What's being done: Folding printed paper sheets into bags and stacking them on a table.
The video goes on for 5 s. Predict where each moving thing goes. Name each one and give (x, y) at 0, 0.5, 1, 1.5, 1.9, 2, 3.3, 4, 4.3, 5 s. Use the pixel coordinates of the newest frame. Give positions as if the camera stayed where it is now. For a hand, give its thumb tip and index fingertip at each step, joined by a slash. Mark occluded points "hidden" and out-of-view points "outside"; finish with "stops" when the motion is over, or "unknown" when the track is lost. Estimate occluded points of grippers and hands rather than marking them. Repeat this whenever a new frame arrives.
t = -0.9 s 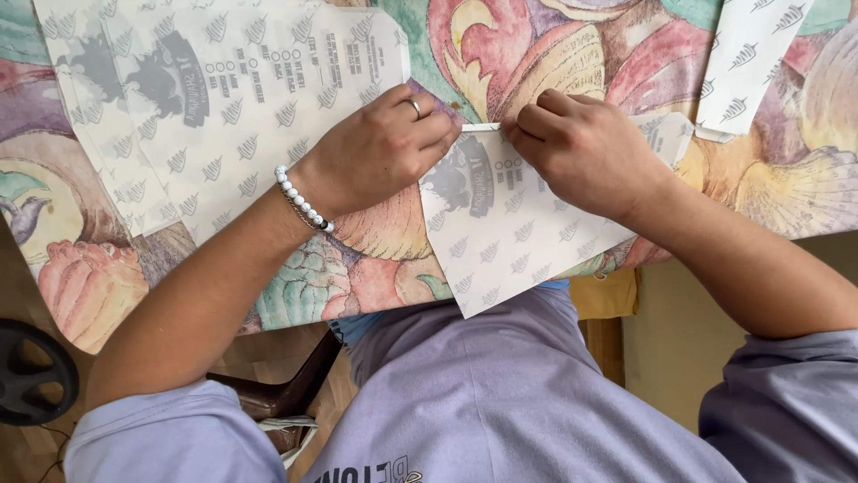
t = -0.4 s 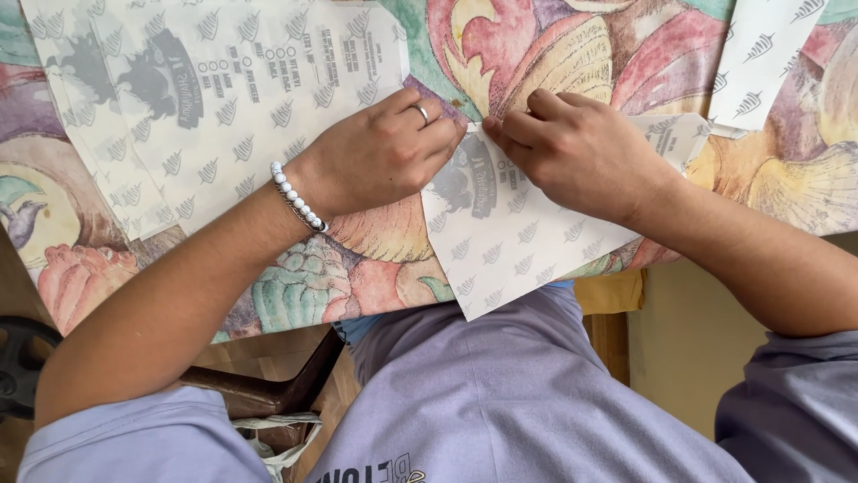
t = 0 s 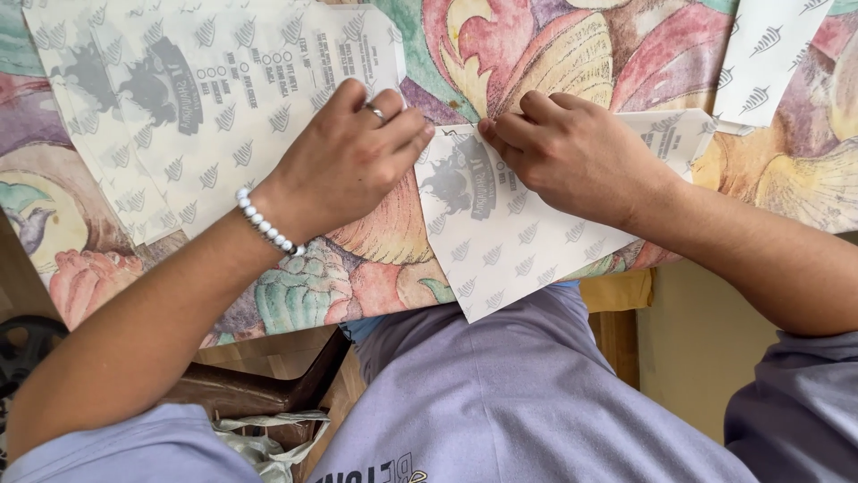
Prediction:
left hand: (404, 144)/(413, 134) (442, 158)/(476, 130) (482, 183)/(484, 123) (483, 189)/(500, 128) (496, 180)/(534, 123) (491, 179)/(532, 126) (528, 136)/(564, 115) (537, 146)/(591, 114) stops
right hand: (514, 143)/(489, 127) (517, 136)/(508, 133) (539, 135)/(536, 129) (587, 136)/(585, 125) (611, 128)/(626, 141) (612, 129)/(623, 135) (633, 117)/(646, 135) (655, 120)/(664, 137) (664, 128)/(670, 138) (705, 120)/(646, 101)

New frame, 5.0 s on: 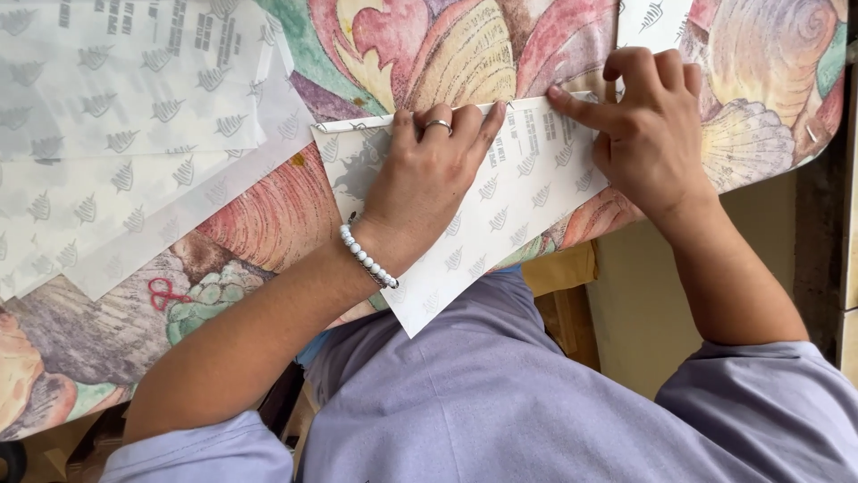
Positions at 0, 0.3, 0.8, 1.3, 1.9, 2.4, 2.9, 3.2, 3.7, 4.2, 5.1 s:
white leaf-printed paper sheet: (472, 196) (475, 192) (487, 237) (543, 237) (510, 151) (533, 165) (464, 146) (480, 146) (496, 165) (501, 181) (493, 178)
left hand: (449, 143)/(503, 104) (452, 140)/(503, 102) (467, 162)/(470, 127) (465, 229)/(463, 204) (369, 235)/(372, 219) (324, 289)/(132, 144) (329, 132)/(341, 115) (326, 151)/(342, 142) (370, 230)/(376, 227) (367, 238)/(374, 238) (369, 243)/(371, 238)
right hand: (606, 100)/(551, 87) (639, 94)/(590, 88) (543, 268)/(626, 213) (557, 230)/(616, 169) (501, 162)/(569, 87) (594, 142)/(540, 27) (438, 131)/(383, 50) (420, 245)/(408, 235) (426, 251)/(408, 231) (432, 266)/(416, 250) (433, 232)/(432, 228)

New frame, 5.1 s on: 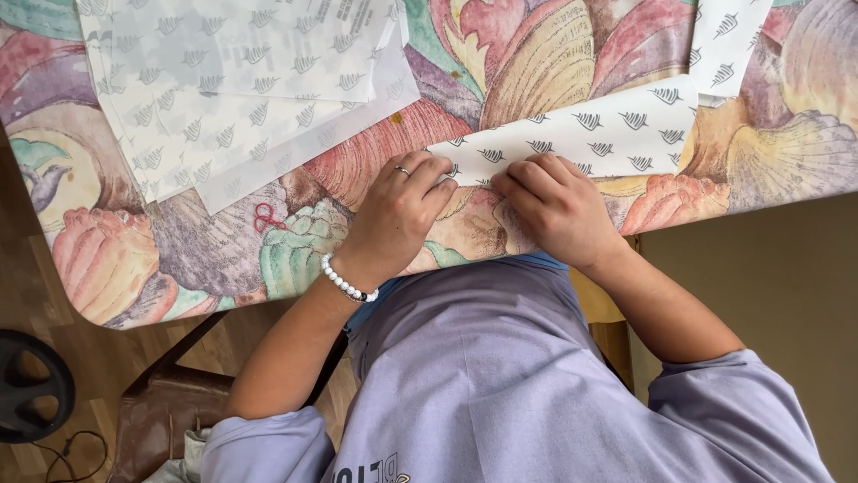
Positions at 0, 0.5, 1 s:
right hand: (508, 185)/(505, 186) (510, 183)/(506, 186) (543, 180)/(530, 179)

